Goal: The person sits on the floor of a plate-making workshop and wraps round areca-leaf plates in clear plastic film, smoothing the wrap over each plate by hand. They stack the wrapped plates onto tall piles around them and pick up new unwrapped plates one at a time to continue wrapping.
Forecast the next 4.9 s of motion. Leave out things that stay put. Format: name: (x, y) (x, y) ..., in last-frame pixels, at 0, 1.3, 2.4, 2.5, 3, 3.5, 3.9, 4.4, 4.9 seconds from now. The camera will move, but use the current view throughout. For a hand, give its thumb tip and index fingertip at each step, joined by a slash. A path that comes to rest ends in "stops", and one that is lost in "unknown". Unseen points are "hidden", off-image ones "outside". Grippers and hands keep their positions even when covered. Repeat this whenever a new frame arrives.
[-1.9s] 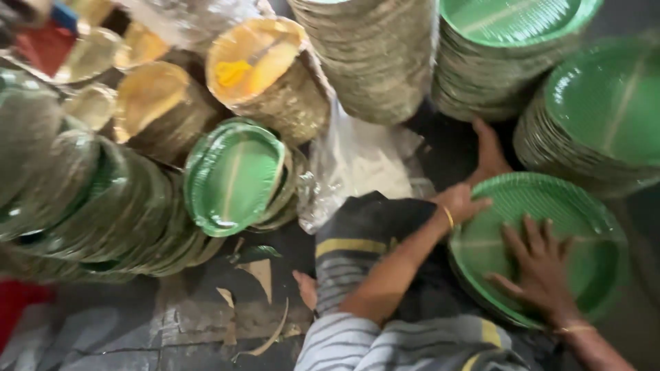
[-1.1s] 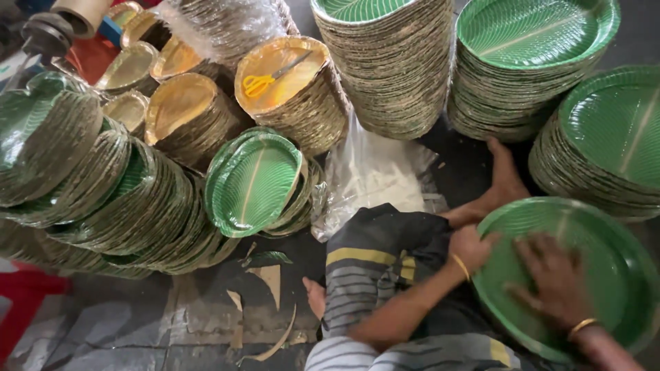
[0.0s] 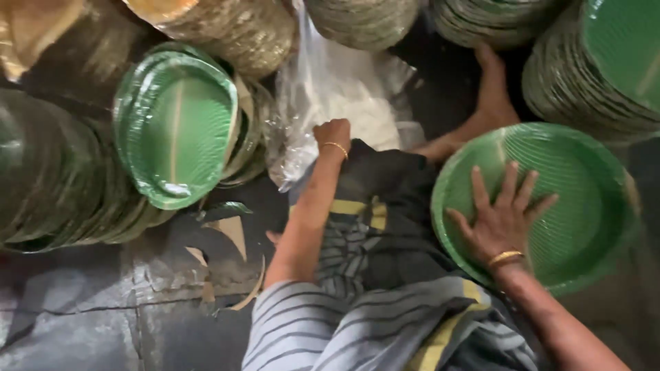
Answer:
clear plastic bag: (330, 108) (508, 212) (528, 211) (530, 215) (539, 273) (401, 236) outside (553, 239) outside
left hand: (341, 133)/(343, 130) (485, 279)/(488, 273) (398, 152)/(402, 154) (397, 153)/(403, 154) (438, 210)/(432, 199) (326, 136)/(327, 152) (472, 200)/(477, 185) (380, 198)/(373, 194) (415, 66)/(418, 54)
right hand: (446, 208)/(471, 165) (605, 212)/(521, 194) (609, 235)/(606, 223) (613, 236)/(611, 224) (432, 239)/(448, 218) (503, 206)/(504, 199) (525, 208)/(568, 145) (552, 149)/(562, 151) outside

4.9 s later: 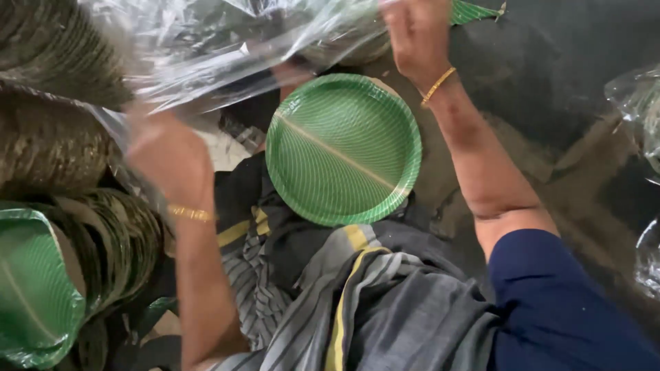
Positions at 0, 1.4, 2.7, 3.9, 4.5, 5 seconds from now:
short stack of green plates: (343, 149) (343, 149) (348, 136) hidden hidden hidden
clear plastic bag: (253, 46) (304, 79) (340, 151) hidden hidden hidden
misshapen green plate with tan underside: outside outside outside outside outside (279, 165)
left hand: (164, 115)/(157, 105) (269, 151)/(261, 156) (269, 215)/(269, 214) (329, 84)/(330, 72) (287, 20)/(287, 17) (317, 201)/(311, 203)
right hand: (374, 15)/(374, 16) (387, 106)/(363, 76) (421, 163)/(424, 149) (391, 170)/(390, 169) (372, 193)/(384, 186) (307, 198)/(304, 132)

